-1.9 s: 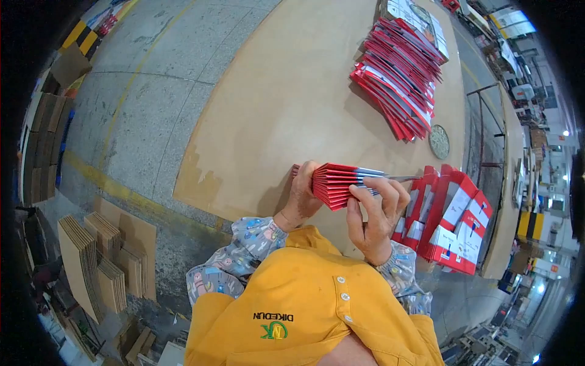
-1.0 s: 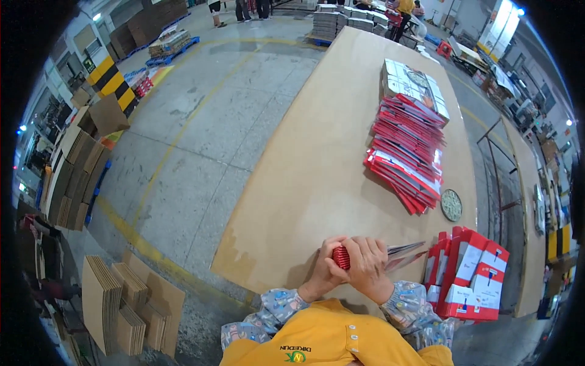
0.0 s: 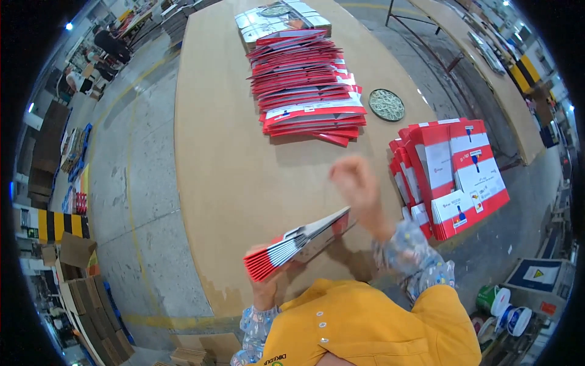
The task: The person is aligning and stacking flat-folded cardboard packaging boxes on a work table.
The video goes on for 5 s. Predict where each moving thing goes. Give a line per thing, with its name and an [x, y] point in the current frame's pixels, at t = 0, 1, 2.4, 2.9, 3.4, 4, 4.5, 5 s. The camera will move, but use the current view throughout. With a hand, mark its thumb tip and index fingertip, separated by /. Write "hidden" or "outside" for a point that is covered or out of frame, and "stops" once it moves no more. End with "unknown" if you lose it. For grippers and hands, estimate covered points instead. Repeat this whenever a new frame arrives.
bundle of red and white flat-folded boxes: [291, 247] [290, 224] [302, 222] [303, 237] [297, 229] stops
thin pale rubber band: hidden hidden hidden hidden [292, 239] [281, 245] stops
left hand: [287, 265]/[267, 252] [253, 283]/[254, 264] [294, 250]/[272, 227] [290, 246]/[269, 223] [286, 244]/[263, 224] [290, 255]/[264, 228] [293, 252]/[268, 229] [294, 247]/[281, 233]
right hand: [338, 176]/[337, 172] [386, 112]/[388, 115] [266, 215]/[270, 214] [243, 262]/[250, 256] [324, 234]/[321, 237] [304, 231]/[301, 222] [303, 234]/[299, 228] [298, 239]/[296, 235]

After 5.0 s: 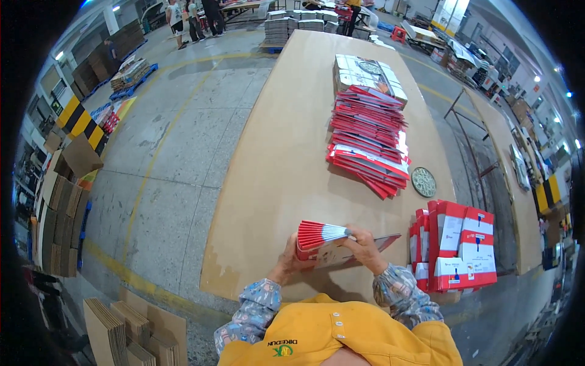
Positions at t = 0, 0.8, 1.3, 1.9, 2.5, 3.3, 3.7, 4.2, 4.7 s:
bundle of red and white flat-folded boxes: [329, 244] [326, 248] [447, 258] [463, 255] [462, 246] [470, 240] stops
thin pale rubber band: [313, 248] [293, 195] [441, 188] [459, 198] hidden hidden hidden hidden hidden
left hand: [313, 257]/[310, 240] [295, 241]/[292, 226] [440, 238]/[439, 229] [470, 242]/[464, 238] [466, 244]/[452, 234] [404, 283]/[415, 275] [414, 279]/[422, 271] [327, 241]/[326, 231] [308, 249]/[306, 234]
right hand: [340, 241]/[338, 237] [381, 253]/[381, 248] [489, 262]/[484, 264] [495, 251]/[493, 256] [486, 254]/[486, 259] [492, 272]/[499, 264] [430, 290]/[434, 288] [375, 254]/[378, 252] [383, 197]/[393, 183]

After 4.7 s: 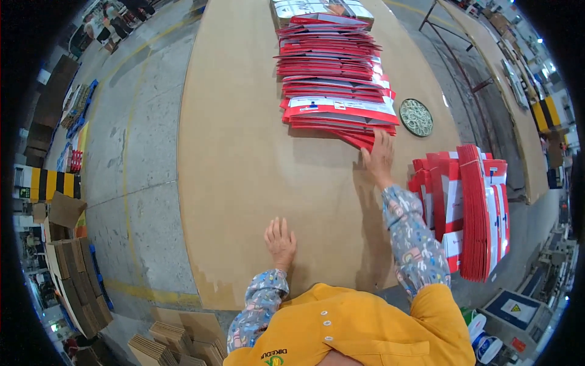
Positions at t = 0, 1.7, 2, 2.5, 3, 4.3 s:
bundle of red and white flat-folded boxes: [340, 117] [326, 117] [310, 155] [288, 226] stops
left hand: [291, 233]/[283, 219] [324, 118]/[316, 117] [293, 161]/[290, 156] [260, 241]/[255, 234] [260, 242]/[255, 235] [260, 227]/[260, 219]
right hand: [364, 150]/[373, 131] [337, 140]/[331, 127] [326, 161]/[328, 151] [345, 119]/[344, 103] [339, 99]/[333, 75] [272, 249]/[269, 223]

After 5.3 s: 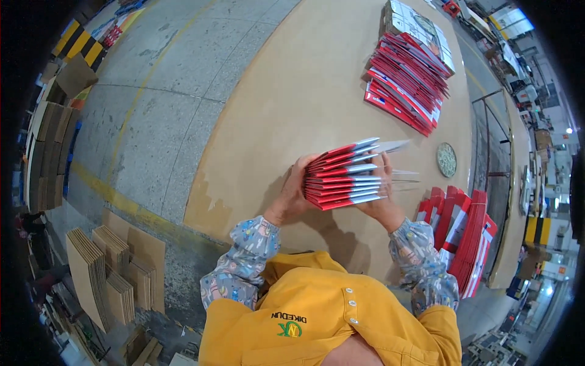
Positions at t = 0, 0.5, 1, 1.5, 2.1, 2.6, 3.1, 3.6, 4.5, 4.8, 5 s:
bundle of red and white flat-folded boxes: [346, 178] [349, 180] [348, 166] [348, 160] [349, 158] [352, 159] [353, 153] [354, 173] [340, 185] [338, 185] [331, 195]
left hand: [328, 197]/[312, 151] [337, 192]/[325, 157] [336, 185]/[322, 151] [340, 190]/[321, 140] [337, 179]/[323, 148] [342, 183]/[327, 148] [334, 170]/[324, 152] [346, 154]/[332, 139] [324, 168]/[308, 167] [325, 167]/[308, 164] [325, 171]/[308, 168]
right hand: [344, 193]/[370, 151] [352, 190]/[353, 168] [351, 176]/[353, 166] [359, 182]/[362, 160] [366, 176]/[383, 152] [370, 172]/[381, 159] [370, 163]/[403, 134] [362, 94]/[368, 102] [289, 227]/[282, 213] [298, 228]/[294, 220] [323, 162]/[325, 160]

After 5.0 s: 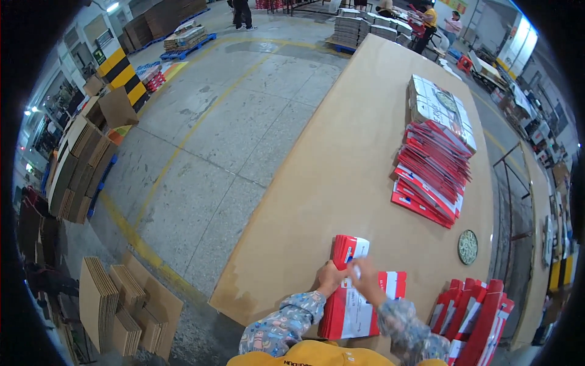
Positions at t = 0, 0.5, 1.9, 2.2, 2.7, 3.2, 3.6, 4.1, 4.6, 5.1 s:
bundle of red and white flat-folded boxes: [355, 295] [351, 302] [372, 302] [377, 298] [379, 297] [380, 304] [379, 307] [379, 315] [377, 316] [372, 292]
left hand: [351, 271]/[335, 266] [350, 278]/[336, 273] [367, 318]/[354, 287] [365, 310]/[358, 290] [367, 308]/[361, 294] [369, 308]/[362, 294] [368, 308]/[362, 296] [369, 314]/[362, 303] [367, 313]/[364, 301] [365, 299]/[359, 284]
right hand: [349, 268]/[352, 266] [332, 239]/[337, 239] [367, 315]/[383, 286] [374, 308]/[380, 288] [397, 329]/[417, 320] [379, 329]/[382, 324] [379, 331]/[381, 330] [378, 334]/[382, 327] [377, 332]/[381, 327] [385, 310]/[397, 299]

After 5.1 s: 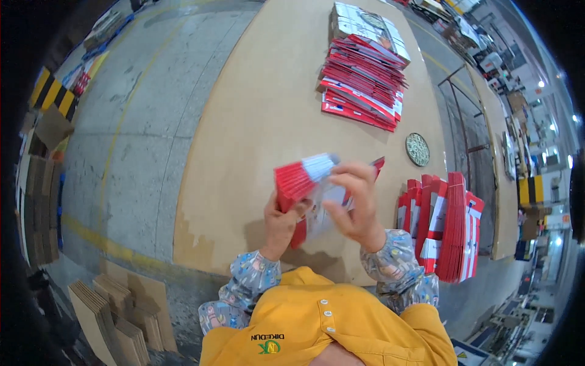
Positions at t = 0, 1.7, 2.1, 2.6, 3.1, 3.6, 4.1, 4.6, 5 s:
bundle of red and white flat-folded boxes: [313, 194] [298, 204] [296, 201] [308, 186] [315, 215] [312, 220] [318, 211] [320, 204] [328, 198]
single red and white flat-folded box: hidden [337, 152] [311, 194] [318, 187] hidden hidden hidden hidden hidden
left hand: [307, 203]/[296, 189] [272, 176]/[272, 175] [268, 170]/[265, 173] [297, 177]/[286, 161] [312, 235]/[290, 196] [287, 217]/[294, 208] [297, 208]/[302, 206] [293, 211]/[293, 208] [303, 203]/[306, 199]
right hand: [323, 201]/[331, 184] [352, 201]/[353, 183] [305, 240]/[300, 220] [332, 191]/[352, 164] [305, 229]/[321, 201] [327, 233]/[328, 207] [420, 158]/[420, 159] [410, 156]/[411, 157] [411, 159]/[411, 158]

